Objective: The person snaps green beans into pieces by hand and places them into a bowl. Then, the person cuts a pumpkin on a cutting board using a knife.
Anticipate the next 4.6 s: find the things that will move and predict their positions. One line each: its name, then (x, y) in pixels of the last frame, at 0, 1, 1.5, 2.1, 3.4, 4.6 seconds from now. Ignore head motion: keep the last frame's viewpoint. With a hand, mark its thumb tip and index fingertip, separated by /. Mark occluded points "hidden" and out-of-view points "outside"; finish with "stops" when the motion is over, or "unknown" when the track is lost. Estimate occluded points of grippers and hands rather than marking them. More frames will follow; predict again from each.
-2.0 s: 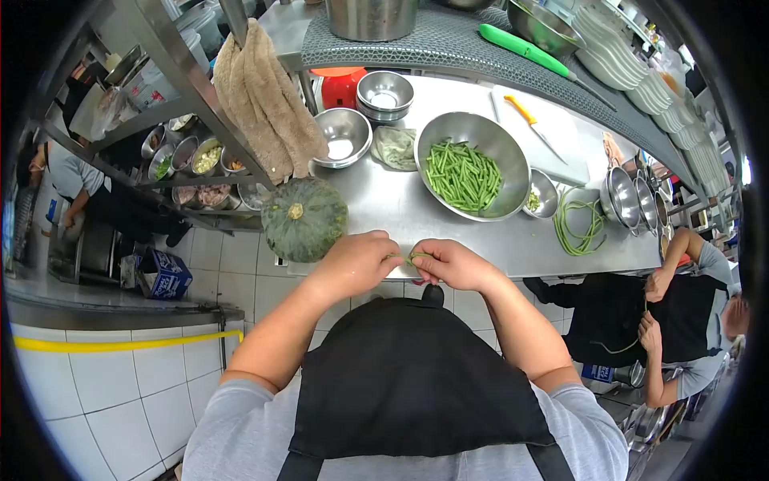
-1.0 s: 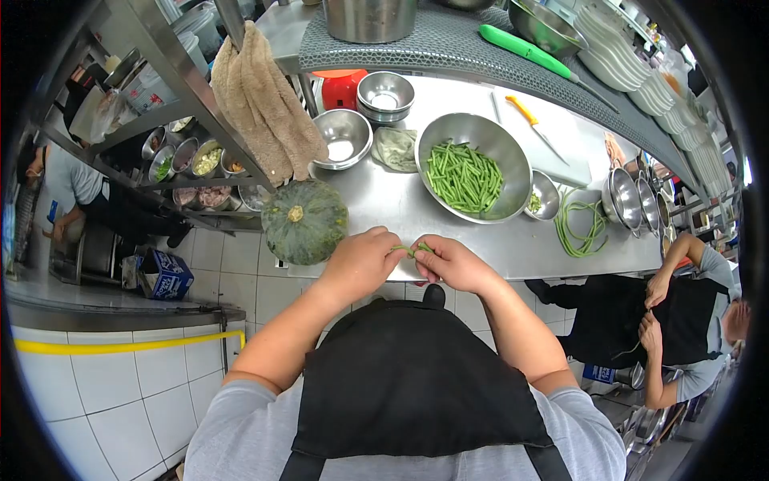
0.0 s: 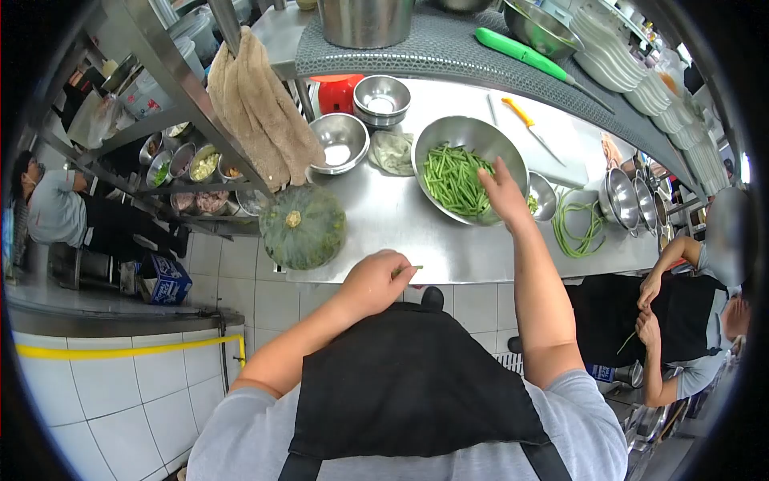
green long bean: hidden hidden (562, 220) (627, 209) (405, 267) (428, 256)
left hand: (411, 269)/(403, 270) (450, 263)/(443, 258) (465, 250)/(458, 245) (474, 245)/(468, 240) (445, 248)/(460, 239) (473, 252)/(467, 249)
right hand: (487, 169)/(493, 166) (567, 217)/(570, 215) (560, 234)/(563, 236) (642, 182)/(641, 180) (485, 272)/(477, 277) (496, 259)/(493, 259)

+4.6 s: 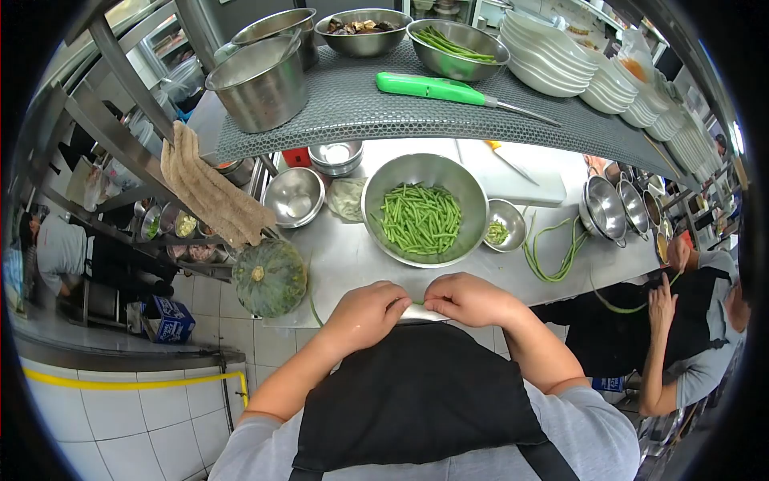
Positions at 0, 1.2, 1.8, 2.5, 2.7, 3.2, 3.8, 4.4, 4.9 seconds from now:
green long bean: (361, 308) (412, 279) (411, 282) (398, 285) (403, 285) (408, 279) (399, 285) (408, 281) (401, 282)
left hand: (405, 302)/(403, 298) (407, 283)/(407, 279) (407, 289)/(405, 285) (399, 290)/(397, 283) (403, 291)/(402, 283) (403, 286)/(400, 281) (398, 292)/(393, 287) (408, 292)/(403, 286) (407, 285)/(399, 277)
right hand: (429, 307)/(430, 306) (443, 273)/(441, 264) (432, 284)/(432, 278) (425, 277)/(424, 273) (421, 286)/(416, 294) (416, 280)/(414, 291) (423, 278)/(423, 287) (416, 283)/(417, 294) (412, 271)/(412, 270)

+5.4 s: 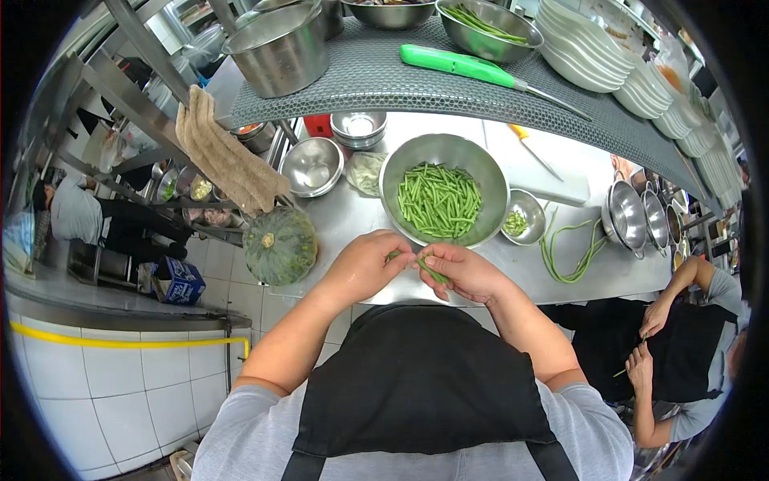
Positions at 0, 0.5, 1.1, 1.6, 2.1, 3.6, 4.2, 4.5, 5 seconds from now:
green long bean: (415, 260) (430, 262) (410, 255) (416, 248) (410, 255) (410, 259) (407, 258) (418, 259) (410, 266)
left hand: (409, 260)/(406, 254) (421, 270)/(414, 265) (406, 259)/(403, 253) (414, 258)/(408, 254) (400, 261)/(396, 255) (397, 264)/(391, 260) (408, 264)/(402, 261) (413, 270)/(407, 265) (410, 273)/(405, 266)
right hand: (425, 256)/(418, 269) (443, 226)/(438, 235) (423, 252)/(417, 261) (415, 251)/(413, 256) (430, 246)/(429, 246) (423, 252)/(425, 255) (414, 262)/(413, 264) (421, 249)/(420, 251) (418, 265)/(416, 270)

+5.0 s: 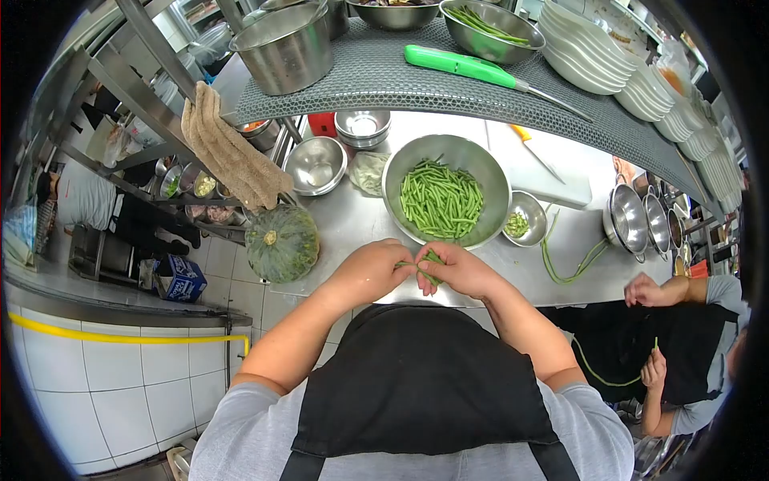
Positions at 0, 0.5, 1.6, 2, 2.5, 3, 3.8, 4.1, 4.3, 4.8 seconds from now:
green long bean: (411, 265) (425, 262) (440, 251) (416, 259) (424, 260) (475, 209) hidden hidden hidden hidden
green long bean: hidden hidden hidden hidden hidden hidden (587, 262) (580, 268) (580, 269) (584, 227)
left hand: (412, 271)/(406, 265) (418, 271)/(412, 267) (418, 273)/(413, 268) (401, 262)/(397, 256) (413, 270)/(409, 265) (418, 268)/(411, 270) (426, 272)/(422, 276) (420, 281)/(417, 283) (418, 284)/(415, 286) (414, 290)/(411, 292)
right hand: (419, 264)/(417, 268) (430, 241)/(433, 240) (434, 240)/(435, 240) (430, 256)/(430, 258) (422, 272)/(421, 268) (456, 205)/(462, 194) (527, 214)/(530, 211) (552, 254)/(555, 253) (555, 259)/(557, 259) (583, 236)/(585, 235)

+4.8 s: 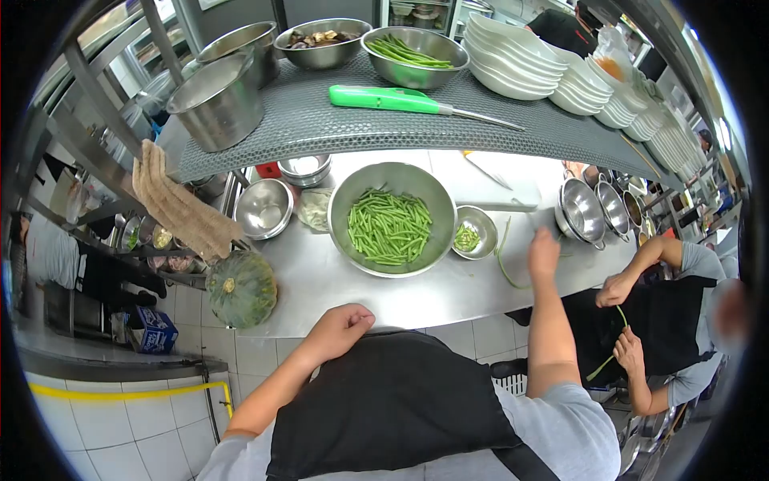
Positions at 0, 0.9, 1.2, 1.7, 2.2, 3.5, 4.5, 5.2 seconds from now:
green long bean: (536, 228) (294, 309) (219, 321) (221, 366) (244, 352) (314, 351) (277, 330) (277, 311)
left hand: (371, 321)/(369, 322) (279, 294)/(300, 301) (198, 314)/(213, 313) (167, 367)/(150, 365) (246, 352)/(250, 351) (309, 355)/(306, 351) (287, 331)/(284, 331) (286, 314)/(284, 315)
right hand: (536, 238)/(538, 236) (375, 334)/(373, 326) (389, 323)/(392, 318) (307, 336)/(302, 330) (270, 346)/(269, 337) (337, 335)/(334, 320) (297, 329)/(300, 325) (295, 303)/(304, 303)

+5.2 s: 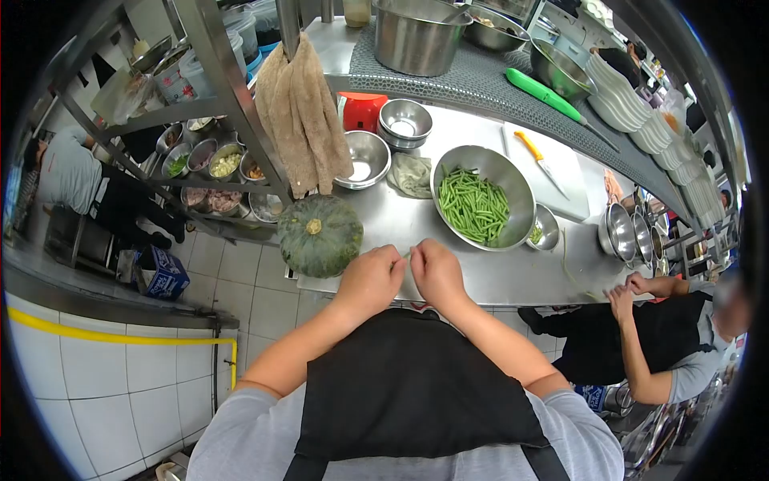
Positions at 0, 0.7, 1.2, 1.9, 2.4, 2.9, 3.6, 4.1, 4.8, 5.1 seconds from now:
green long bean: (406, 255) (403, 274) (403, 276) (400, 265) (393, 277) (402, 279) (407, 274) (410, 281) (410, 283) (422, 286)
left hand: (402, 262)/(395, 264) (399, 278)/(394, 273) (398, 282)/(394, 279) (398, 278)/(394, 268) (398, 279)/(399, 248) (393, 280)/(387, 279) (407, 286)/(404, 283) stops
right hand: (408, 253)/(415, 255) (414, 268)/(409, 280) (406, 274)/(406, 284) (408, 263)/(409, 261) (402, 280)/(403, 274) (414, 279)/(414, 292) (410, 273)/(411, 273) (414, 285)/(414, 294) (424, 275)/(424, 275) (432, 278)/(427, 287)

